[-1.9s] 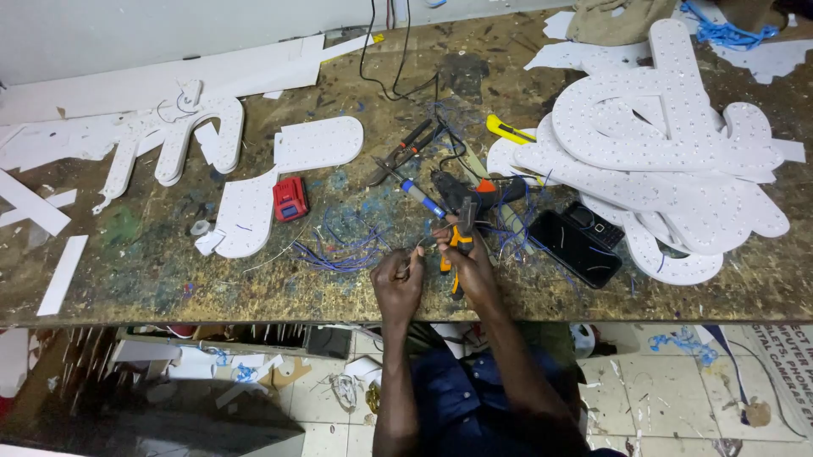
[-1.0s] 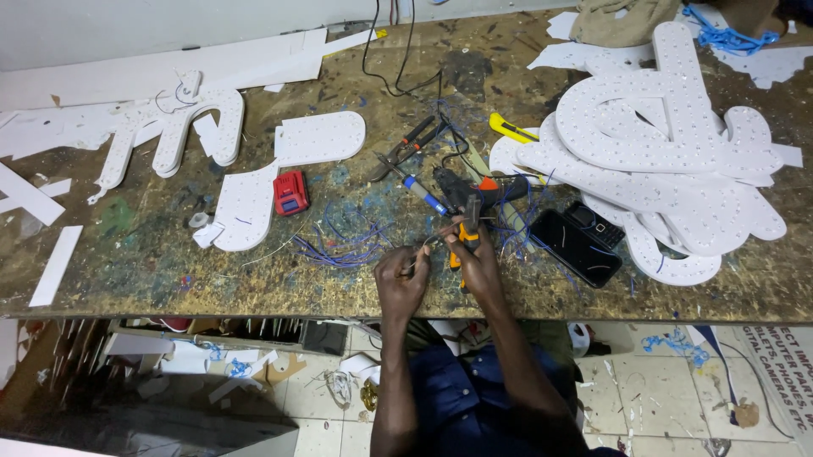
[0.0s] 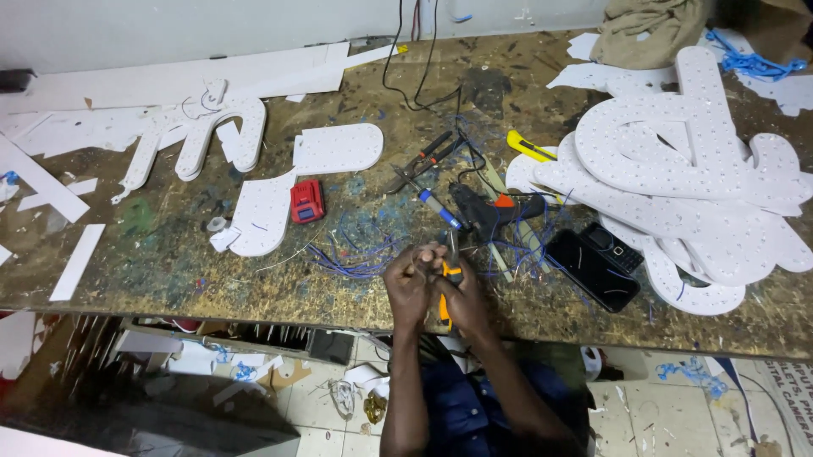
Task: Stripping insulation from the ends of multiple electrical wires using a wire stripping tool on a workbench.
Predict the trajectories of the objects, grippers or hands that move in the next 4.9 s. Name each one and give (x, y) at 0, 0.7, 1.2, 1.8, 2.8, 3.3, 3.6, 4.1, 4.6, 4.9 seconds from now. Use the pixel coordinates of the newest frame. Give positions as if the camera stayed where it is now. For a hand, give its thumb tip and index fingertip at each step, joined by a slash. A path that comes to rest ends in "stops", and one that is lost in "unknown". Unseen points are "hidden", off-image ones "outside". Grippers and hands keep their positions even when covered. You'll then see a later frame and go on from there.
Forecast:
orange-handled pliers: (451, 270) (436, 274) (563, 260) (573, 256) (454, 274) (477, 267) (486, 264) (470, 269) stops
short thin wire: (429, 258) (421, 253) (432, 258) (421, 241) (430, 270) (359, 236) hidden hidden hidden hidden
left hand: (423, 248)/(436, 253) (403, 240)/(419, 250) (403, 233)/(416, 237) (421, 243)/(419, 235) (434, 271)/(434, 265) (334, 225)/(329, 230) (347, 227)/(322, 215) (446, 268)/(450, 262) (430, 258)/(436, 256) (447, 264)/(451, 261)
right hand: (430, 270)/(430, 259) (421, 277)/(427, 273) (544, 245)/(566, 240) (535, 250)/(589, 212) (435, 271)/(435, 264) (458, 255)/(458, 257) (471, 248)/(470, 249) (458, 261)/(456, 262) (440, 266)/(446, 262) (446, 262)/(444, 263)

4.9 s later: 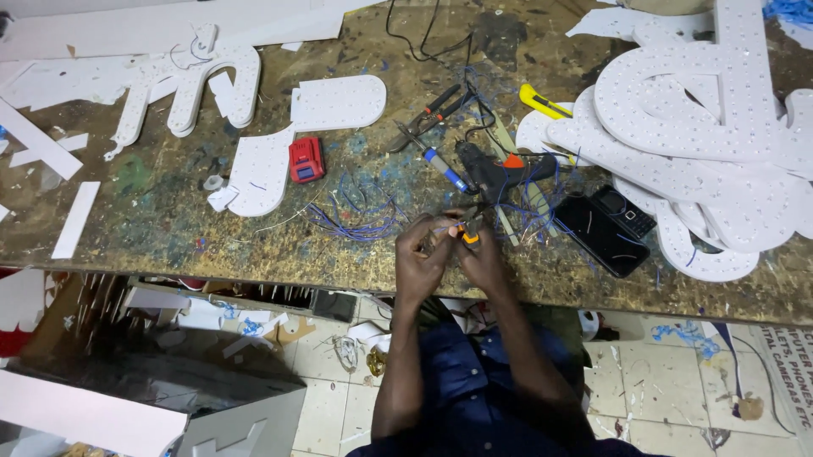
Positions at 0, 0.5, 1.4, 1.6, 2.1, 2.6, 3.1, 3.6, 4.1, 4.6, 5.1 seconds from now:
orange-handled pliers: (470, 234) (469, 235) (446, 234) (457, 231) (473, 225) (482, 220) (453, 234) (441, 241) (565, 222) (561, 215) (623, 221)
short blue wire: (455, 227) (471, 251) (403, 218) (414, 218) (434, 219) (442, 215) (419, 244) (421, 200) (389, 210) (422, 209) (466, 193)
left hand: (452, 225)/(457, 222) (471, 246)/(470, 241) (352, 241)/(350, 238) (367, 235)/(365, 232) (387, 231)/(385, 228) (415, 226)/(415, 227) (432, 211)/(434, 206) (417, 208)/(423, 214) (363, 209)/(372, 210) (413, 202)/(423, 203) (467, 197)/(459, 178)
right hand: (450, 223)/(448, 224) (452, 234)/(449, 233) (425, 244)/(423, 215) (434, 234)/(434, 208) (454, 222)/(449, 210) (457, 219)/(462, 219) (435, 240)/(438, 225) (425, 252)/(428, 244) (538, 204)/(574, 198) (542, 209)/(548, 181) (610, 220)/(622, 184)

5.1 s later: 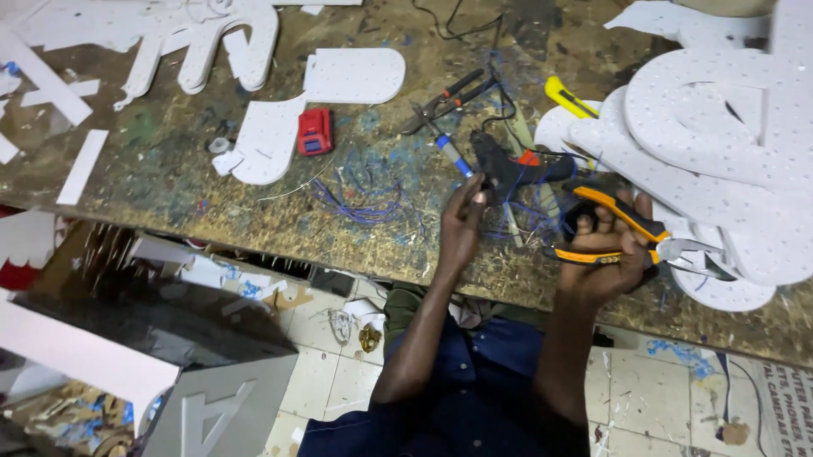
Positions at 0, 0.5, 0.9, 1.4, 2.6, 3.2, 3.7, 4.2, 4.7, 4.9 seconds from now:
orange-handled pliers: (642, 241) (523, 216) (501, 222) (497, 235) (468, 242) (546, 231) (475, 231) (482, 231) (479, 233) (485, 228)
short blue wire: (480, 190) (399, 187) hidden hidden hidden hidden hidden hidden hidden hidden
short blue wire: hidden hidden (399, 176) (486, 248) (398, 257) (409, 221) (451, 201) (451, 217) (450, 226) (446, 210)
left hand: (480, 195)/(475, 174) (400, 184)/(400, 183) (401, 173)/(403, 171) (487, 247)/(490, 245) (444, 240)/(452, 253) (378, 203)/(389, 199) (441, 208)/(450, 211) (441, 221)/(440, 227) (435, 231)/(427, 241) (415, 208)/(407, 198)
right hand: (628, 239)/(647, 202) (504, 218)/(503, 185) (475, 221)/(478, 191) (465, 215)/(472, 198) (435, 240)/(442, 236) (532, 210)/(539, 205) (449, 215)/(453, 202) (459, 227)/(460, 199) (461, 227)/(456, 214) (468, 222)/(465, 228)

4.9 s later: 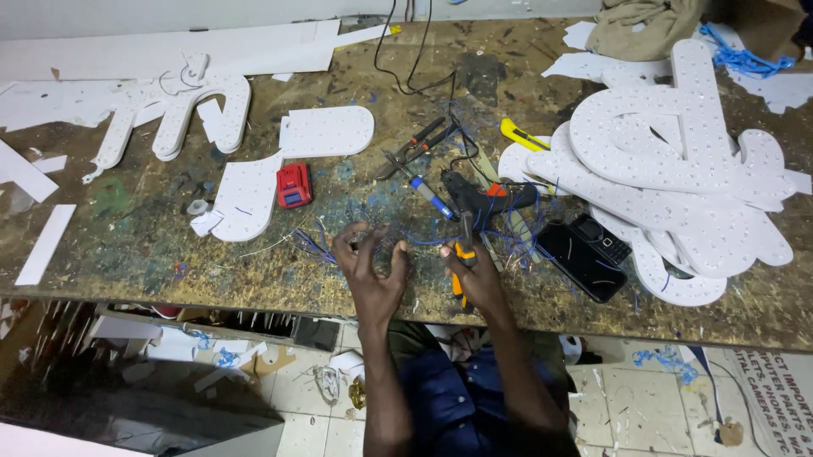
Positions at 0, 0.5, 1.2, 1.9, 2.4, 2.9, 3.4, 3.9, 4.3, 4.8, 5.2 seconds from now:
orange-handled pliers: (462, 254) (448, 263) (443, 275) (545, 248) (443, 249) (449, 253) (454, 258) (476, 257) (475, 269) (477, 267) (458, 251)
short blue wire: (424, 241) (432, 239) (378, 259) (463, 222) (359, 199) hidden hidden hidden hidden hidden hidden
short thin wire: hidden hidden hidden hidden hidden (369, 192) (374, 213) (451, 260) (463, 282) (428, 267) (366, 265)
left hand: (397, 240)/(389, 232) (437, 239)/(438, 244) (353, 242)/(358, 244) (471, 220)/(464, 207) (357, 196)/(351, 193) (364, 192)/(373, 182) (368, 207)/(384, 190) (450, 258)/(454, 253) (463, 279)/(469, 278) (418, 262)/(420, 265) (291, 253)/(291, 253)
right hand: (446, 250)/(444, 256) (432, 261)/(425, 260) (424, 278)/(431, 259) (520, 233)/(531, 221) (426, 258)/(429, 231) (432, 250)/(429, 239) (434, 248)/(429, 246) (459, 257)/(459, 242) (456, 298)/(455, 249) (456, 250)/(464, 247) (444, 256)/(447, 244)

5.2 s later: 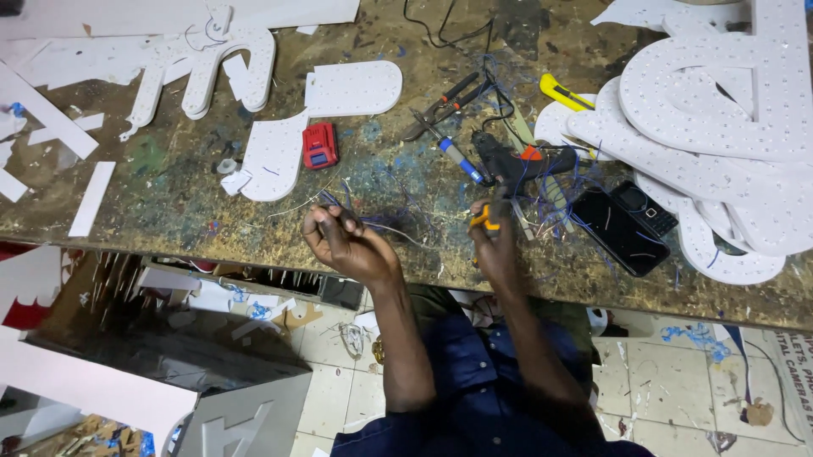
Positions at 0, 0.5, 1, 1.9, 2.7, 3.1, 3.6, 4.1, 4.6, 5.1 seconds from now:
orange-handled pliers: (488, 218) (441, 240) (441, 242) (468, 230) (472, 223) (463, 227) (591, 220) (633, 232) (538, 208) (482, 217)
short thin wire: (393, 230) (394, 227) (399, 228) (448, 213) (451, 209) (449, 210) (462, 179) (424, 188) (403, 192) hidden
left hand: (318, 216)/(318, 216) (320, 213)/(320, 213) (330, 212)/(331, 211) (448, 204)/(452, 189) (445, 199)/(453, 190) (442, 198)/(457, 202) (460, 177)/(475, 177) (431, 183)/(437, 188) (402, 193)/(397, 191) (385, 177)/(386, 179)
right hand: (473, 223)/(477, 211) (444, 248)/(432, 222) (439, 238)/(433, 222) (449, 223)/(449, 218) (448, 219)/(454, 222) (439, 243)/(447, 222) (573, 202)/(592, 205) (604, 219)/(618, 211) (507, 204)/(514, 185) (456, 221)/(452, 199)

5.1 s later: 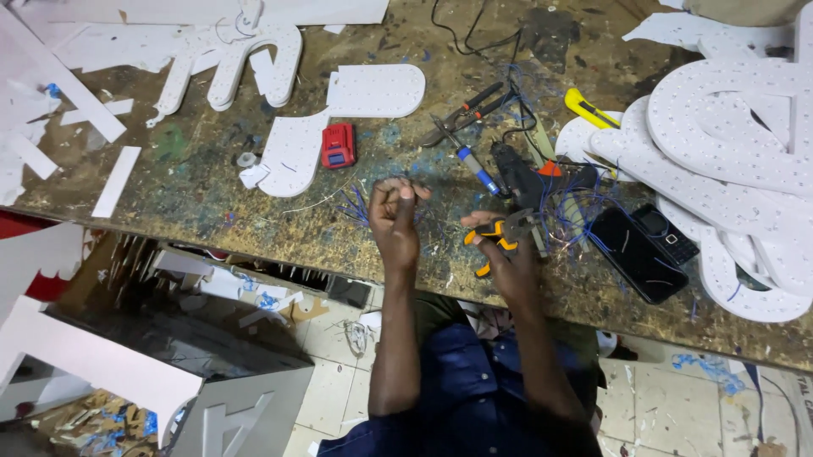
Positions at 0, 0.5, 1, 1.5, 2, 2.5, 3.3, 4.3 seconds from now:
orange-handled pliers: (500, 234) (518, 252) (513, 257) (518, 249) (507, 244) (568, 236) (507, 227) (517, 211)
short thin wire: (408, 182) (491, 249) (495, 264) (489, 237) (483, 235) (429, 205) (445, 203) (483, 211)
left hand: (406, 186)/(406, 188) (491, 246)/(490, 246) (495, 259)/(497, 264) (485, 244)/(475, 258) (493, 227)/(497, 230) (414, 188)/(416, 199) (441, 188)/(449, 188) (463, 221)/(464, 221)
right hand: (473, 236)/(471, 213) (499, 234)/(504, 223) (495, 237)/(508, 240) (505, 224)/(516, 240) (475, 243)/(486, 234) (546, 222)/(566, 217) (481, 235)/(484, 204) (509, 241)/(520, 198)

